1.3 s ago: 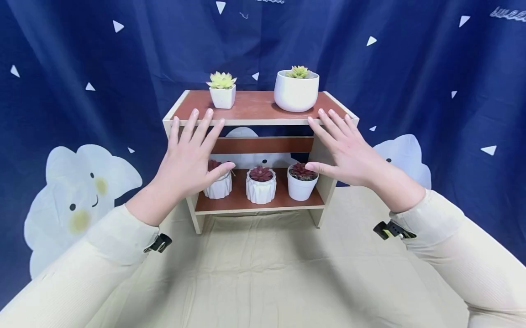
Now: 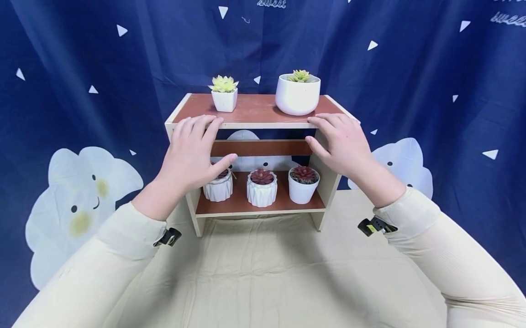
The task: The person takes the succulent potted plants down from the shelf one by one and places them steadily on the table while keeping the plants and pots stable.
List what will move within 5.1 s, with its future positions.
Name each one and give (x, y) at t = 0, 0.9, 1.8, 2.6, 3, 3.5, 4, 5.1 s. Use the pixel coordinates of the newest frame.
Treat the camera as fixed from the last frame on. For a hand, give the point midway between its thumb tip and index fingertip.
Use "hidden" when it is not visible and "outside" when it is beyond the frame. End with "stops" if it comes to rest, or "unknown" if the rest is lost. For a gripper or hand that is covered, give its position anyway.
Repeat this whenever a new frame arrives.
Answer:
round white pot with green succulent: (298, 93) (298, 93) (298, 93) (297, 93) (297, 93) (298, 93) hidden (310, 99)
right hand: (308, 128) (311, 117) (311, 86) (305, 82) stops

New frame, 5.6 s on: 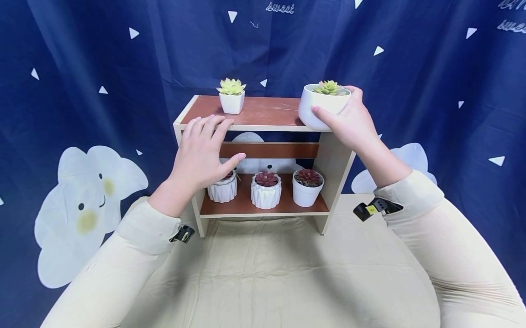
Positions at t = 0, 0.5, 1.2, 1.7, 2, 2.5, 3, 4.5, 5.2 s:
round white pot with green succulent: (324, 106) (333, 109) (353, 114) (366, 120) (372, 126) (383, 134) (387, 142) (384, 166) (373, 178)
right hand: (330, 94) (340, 97) (360, 104) (374, 111) (381, 118) (391, 127) (396, 137) (393, 162) (380, 174)

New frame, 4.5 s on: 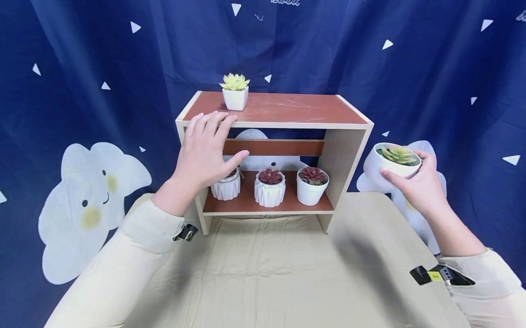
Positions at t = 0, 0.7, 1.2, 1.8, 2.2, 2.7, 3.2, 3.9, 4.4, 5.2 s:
round white pot with green succulent: (392, 165) (380, 176) (373, 184) (367, 194) (363, 200) (360, 203) (359, 206) (354, 210) (350, 214) (347, 218)
right hand: (402, 161) (388, 172) (380, 182) (373, 193) (368, 197) (365, 202) (363, 205) (359, 209) (353, 213) (350, 217)

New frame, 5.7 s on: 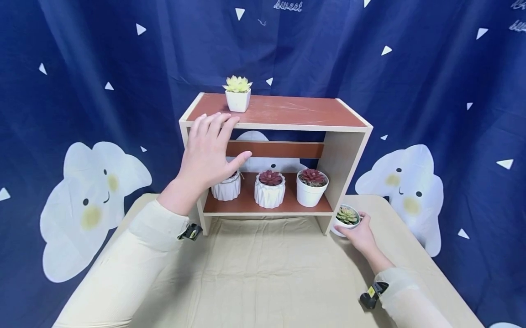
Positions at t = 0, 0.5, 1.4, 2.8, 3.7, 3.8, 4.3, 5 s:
right hand: (349, 221) (348, 221) (351, 219) (356, 200) (359, 178) (360, 174) (363, 159) (367, 137)

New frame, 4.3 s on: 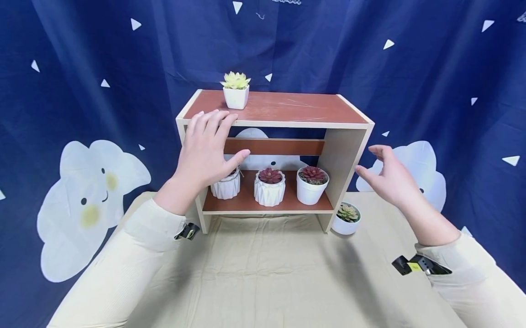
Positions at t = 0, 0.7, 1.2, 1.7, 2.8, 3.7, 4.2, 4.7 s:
left hand: (241, 133) (240, 133) (240, 133) (240, 133) (240, 134) (240, 128) (234, 115) (227, 98)
right hand: (365, 157) (369, 134) (363, 122) (340, 123) (315, 127) unknown

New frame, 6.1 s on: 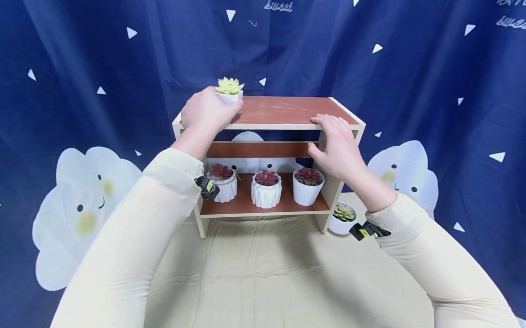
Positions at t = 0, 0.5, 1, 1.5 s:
small square white pot with yellow-green succulent: (229, 96) (221, 97) (212, 101) (207, 103)
left hand: (226, 99) (218, 100) (210, 100) (204, 102)

